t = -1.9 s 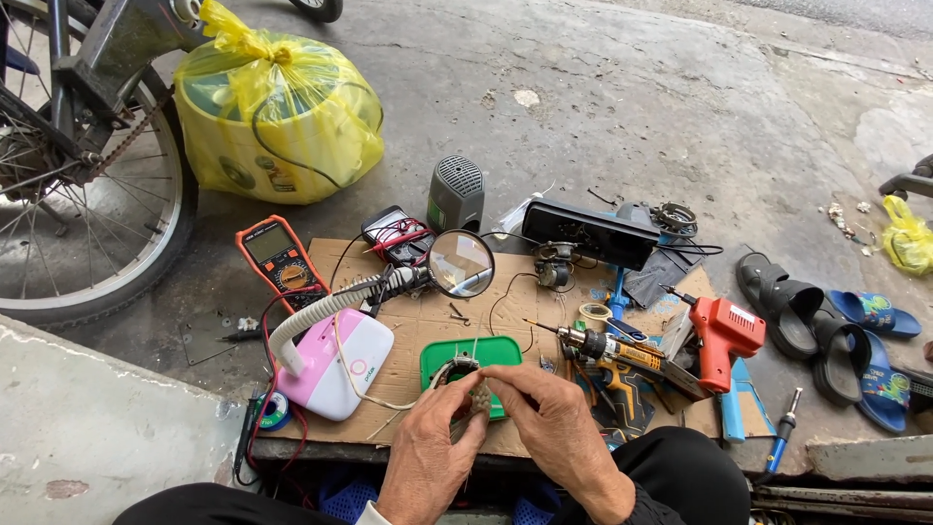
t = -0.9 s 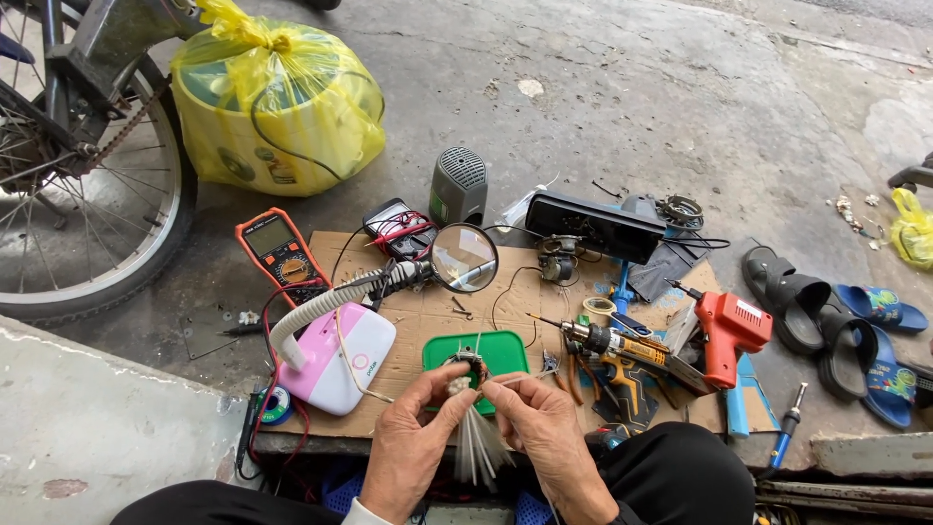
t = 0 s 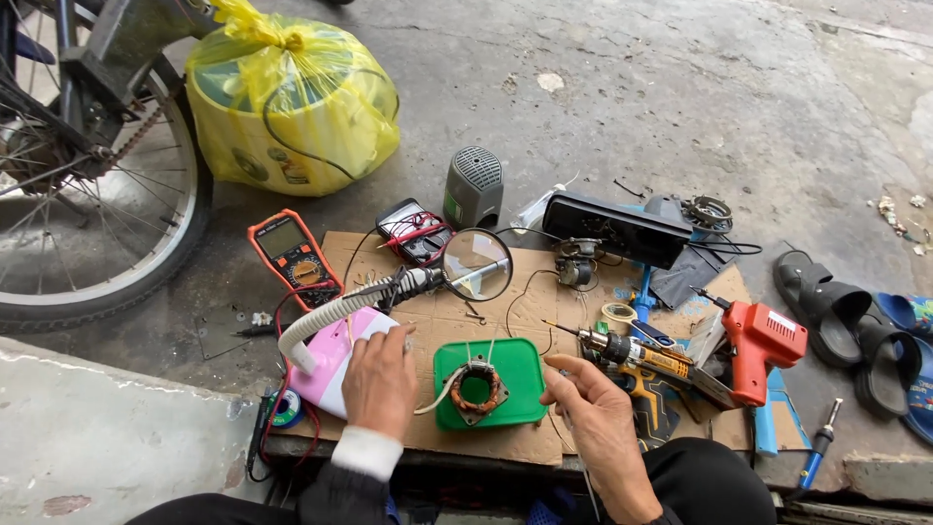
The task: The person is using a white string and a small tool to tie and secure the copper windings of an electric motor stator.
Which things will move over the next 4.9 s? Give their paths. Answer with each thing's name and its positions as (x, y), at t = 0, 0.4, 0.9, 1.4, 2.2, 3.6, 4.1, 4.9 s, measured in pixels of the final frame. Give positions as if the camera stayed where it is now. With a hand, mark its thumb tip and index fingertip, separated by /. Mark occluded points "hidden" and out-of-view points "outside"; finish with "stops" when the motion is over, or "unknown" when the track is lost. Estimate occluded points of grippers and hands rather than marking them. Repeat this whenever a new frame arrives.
copper-wound motor stator with white lead: (475, 389) (475, 389) (475, 389) (475, 389) (475, 389) (476, 375) stops
bundle of white zip ties: (445, 341) (434, 308) stops
single white zip tie: (582, 464) (546, 457) (495, 425) (455, 421) (535, 393) (535, 381) (539, 384) (531, 398)
left hand: (410, 355)/(410, 328) (482, 400)/(482, 389) (473, 431)/(479, 437) (440, 416)/(443, 412) (448, 432)/(462, 462) (495, 401)/(454, 360) (501, 387)/(467, 362) (488, 397)/(460, 364)
right hand: (548, 376)/(540, 363) (558, 380)/(551, 373) (538, 410)/(529, 401) (499, 446)/(493, 434) (537, 418)/(530, 422) (559, 421)/(549, 430) (561, 423)/(550, 433) (557, 428)/(558, 451)

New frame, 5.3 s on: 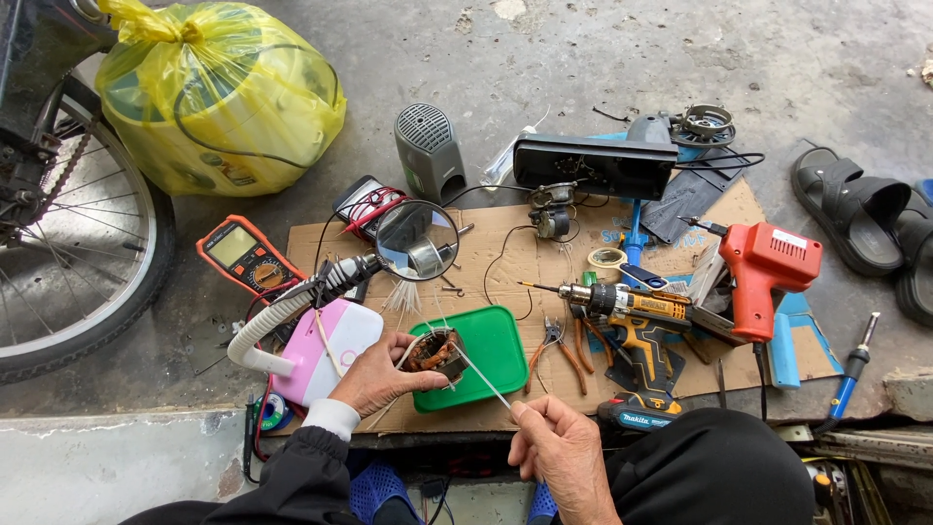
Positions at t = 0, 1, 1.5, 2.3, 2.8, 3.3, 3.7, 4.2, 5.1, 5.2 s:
single white zip tie: (483, 378) (470, 387) (458, 377) (463, 377) (456, 377) (459, 377) (455, 376) (440, 370) (431, 372) (425, 371)
left hand: (443, 380)/(418, 346) (460, 393)/(423, 350) (406, 365)/(410, 351) (412, 365)/(415, 356) (411, 366)/(413, 357) (412, 366)/(412, 357) (410, 368)/(412, 358) (410, 370)/(422, 370) (423, 342)/(424, 345) (421, 336)/(421, 340)
right hand: (514, 406)/(519, 433) (496, 407)/(499, 435) (484, 395)/(490, 421) (488, 394)/(493, 420) (478, 389)/(483, 417) (483, 390)/(488, 417) (477, 388)/(481, 415) (459, 382)/(459, 409) (451, 385)/(452, 408) (444, 382)/(444, 409)

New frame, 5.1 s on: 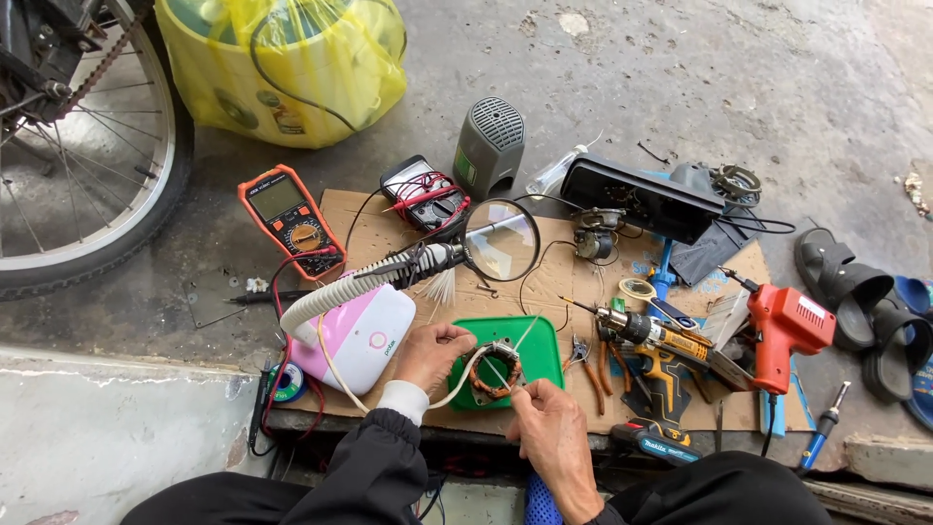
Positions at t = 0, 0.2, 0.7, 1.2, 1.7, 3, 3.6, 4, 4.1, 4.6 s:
single white zip tie: (499, 376) (492, 374) (471, 354) (481, 355) stops
left hand: (473, 340)/(469, 342) (473, 333)/(470, 338) (469, 320)/(465, 315) (480, 363)/(485, 357) (473, 351)/(477, 370) (487, 357)/(483, 362) (487, 357)/(483, 363) stops
right hand: (518, 393)/(517, 416) (509, 388)/(510, 415) (482, 362)/(481, 369) (490, 354)/(480, 366) (490, 364)/(481, 378) (485, 375)/(503, 340) (486, 375)/(500, 342) stops

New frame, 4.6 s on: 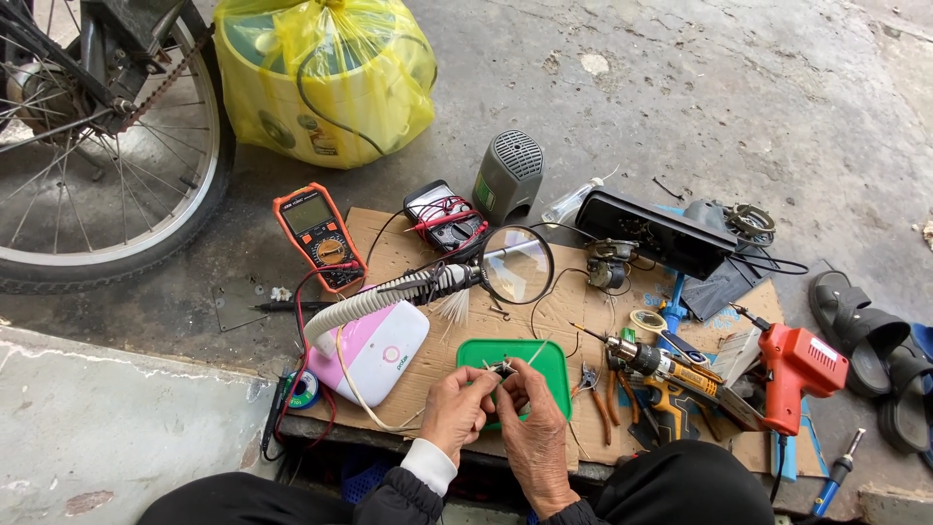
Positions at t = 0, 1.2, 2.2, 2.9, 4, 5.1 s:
left hand: (496, 374)/(491, 384) (491, 386)/(492, 383) (493, 380)/(492, 380) (492, 380)/(489, 380) (483, 377)/(482, 362) (493, 370)/(495, 364)
right hand: (501, 391)/(509, 362) (507, 386)/(507, 367) (503, 386)/(506, 379) (504, 382)/(512, 404) (507, 402)/(516, 420) (503, 374)/(516, 391)

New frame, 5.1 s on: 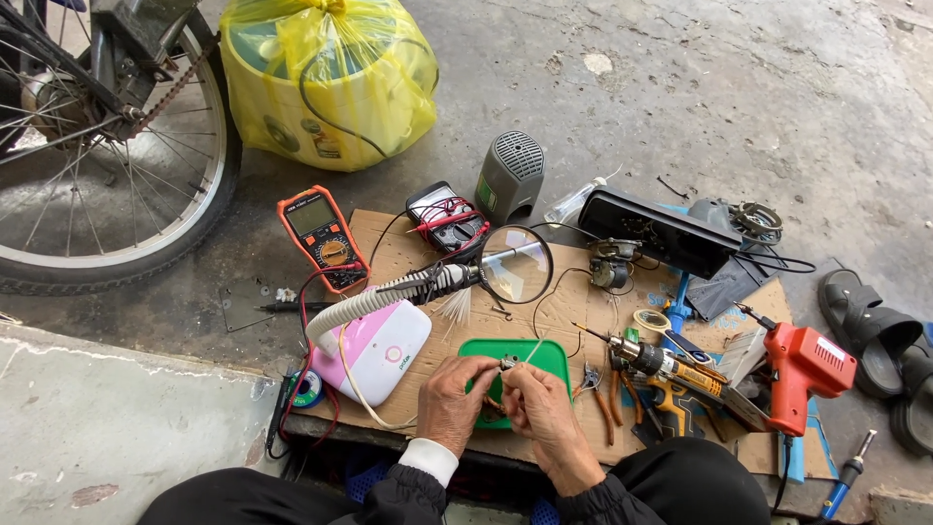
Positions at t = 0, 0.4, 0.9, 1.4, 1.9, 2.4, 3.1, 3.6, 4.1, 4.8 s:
copper-wound motor stator with white lead: (500, 385) (498, 386) (498, 382) (494, 381) (490, 383) (493, 384) (484, 384) (477, 382) (507, 384) (506, 385)
left hand: (493, 373)/(495, 367) (491, 374)/(493, 369) (484, 375)/(478, 359) (482, 375)/(479, 370) (483, 373)/(480, 371) (481, 372)/(479, 370) (478, 370)/(478, 370) (479, 371)/(475, 377) (494, 368)/(492, 363) (493, 373)/(491, 363)
right hand: (502, 378)/(515, 395) (502, 377)/(514, 396) (514, 352)/(504, 382) (497, 362)/(484, 383) (486, 359)/(491, 379) (496, 379)/(498, 398) (486, 358)/(493, 368) (481, 351)/(497, 359) (547, 378)/(551, 368) (491, 404)/(529, 369)

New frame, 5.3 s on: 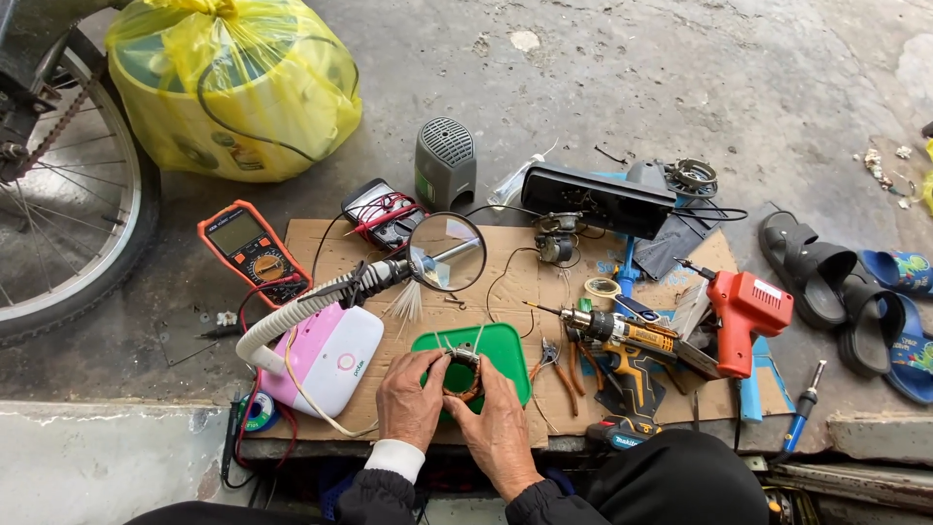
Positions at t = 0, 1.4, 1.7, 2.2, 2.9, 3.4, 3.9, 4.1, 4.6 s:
copper-wound motor stator with white lead: (461, 375) (459, 372) (458, 373) (459, 373) (454, 374) (460, 374) (476, 378) stops
single white zip tie: (446, 344) (446, 340) (445, 343) (446, 342) (431, 344) (426, 344) (446, 343) stops
left hand: (444, 362)/(446, 353) (443, 364)/(439, 354) (441, 359)/(439, 359) (441, 360)/(439, 357) (449, 362)/(450, 351) (447, 359)/(438, 363) (451, 346)/(429, 376) (453, 348)/(438, 379) (463, 352)/(460, 358)
right hand: (449, 400)/(484, 355) (445, 396)/(483, 349) (444, 397)/(482, 351) (447, 398)/(481, 351) (445, 402)/(484, 350) (450, 406)/(489, 345) (469, 406)/(505, 349) (469, 407)/(506, 349) (472, 408)/(513, 349)

